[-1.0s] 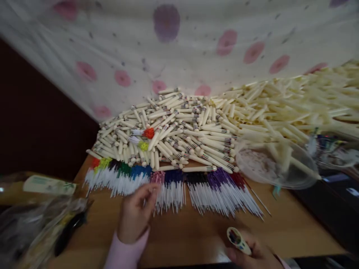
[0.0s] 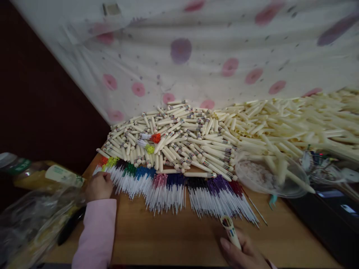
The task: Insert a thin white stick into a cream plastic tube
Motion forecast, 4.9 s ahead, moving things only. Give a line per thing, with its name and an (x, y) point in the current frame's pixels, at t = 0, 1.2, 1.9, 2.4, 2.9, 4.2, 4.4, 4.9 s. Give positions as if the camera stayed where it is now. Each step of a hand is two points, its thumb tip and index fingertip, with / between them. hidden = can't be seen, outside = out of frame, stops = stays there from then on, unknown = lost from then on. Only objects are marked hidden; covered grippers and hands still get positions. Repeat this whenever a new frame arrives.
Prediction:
cream plastic pen tube with slots: (231, 233) (237, 232) (236, 235) (235, 238) (235, 235) (216, 240) stops
thin white refill stick: hidden (232, 258) (227, 251) (221, 249) (221, 246) (193, 229) (198, 235) (204, 238)
left hand: (109, 174)/(112, 175) (222, 231)/(220, 232) (215, 239)/(218, 238) (206, 234)/(206, 229) (209, 237)/(205, 229) (170, 217)/(169, 213) (176, 226)/(174, 218) (188, 226)/(189, 222)
right hand: (222, 238)/(233, 253) (227, 244)/(225, 244) (227, 246)/(234, 253) (225, 252)/(228, 262) (223, 254)/(225, 253) (218, 250)/(203, 235) stops

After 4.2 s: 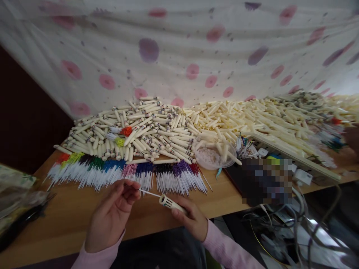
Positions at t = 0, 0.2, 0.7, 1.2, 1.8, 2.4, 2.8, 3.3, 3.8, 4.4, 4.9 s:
thin white refill stick: (148, 192) (150, 194) (156, 198) (157, 197) (159, 196) (161, 195) (160, 195) hidden hidden hidden hidden
left hand: (127, 185)/(128, 183) (131, 188)/(132, 186) (143, 189)/(146, 189) (143, 190)/(146, 189) (154, 193)/(157, 193) (160, 193)/(158, 189) (158, 193)/(154, 187) (163, 194)/(157, 189) (164, 195)/(158, 180) (161, 198)/(152, 178) (162, 200)/(156, 178)
right hand: (172, 210)/(163, 205) (172, 210)/(164, 204) (171, 211)/(163, 204) (171, 212)/(163, 203) (172, 212)/(165, 210) (171, 211)/(164, 204) (172, 209)/(164, 203) (171, 210)/(165, 207) (171, 211)/(165, 207) (169, 212)/(168, 216) (170, 211)/(167, 213)

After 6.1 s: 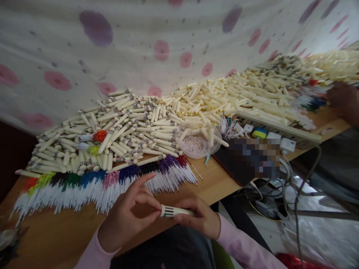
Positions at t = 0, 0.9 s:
cream plastic pen tube with slots: (176, 213) (188, 187)
left hand: (160, 208)/(155, 173) (175, 181)/(170, 167)
right hand: (174, 218)/(171, 222) (188, 197)/(184, 197)

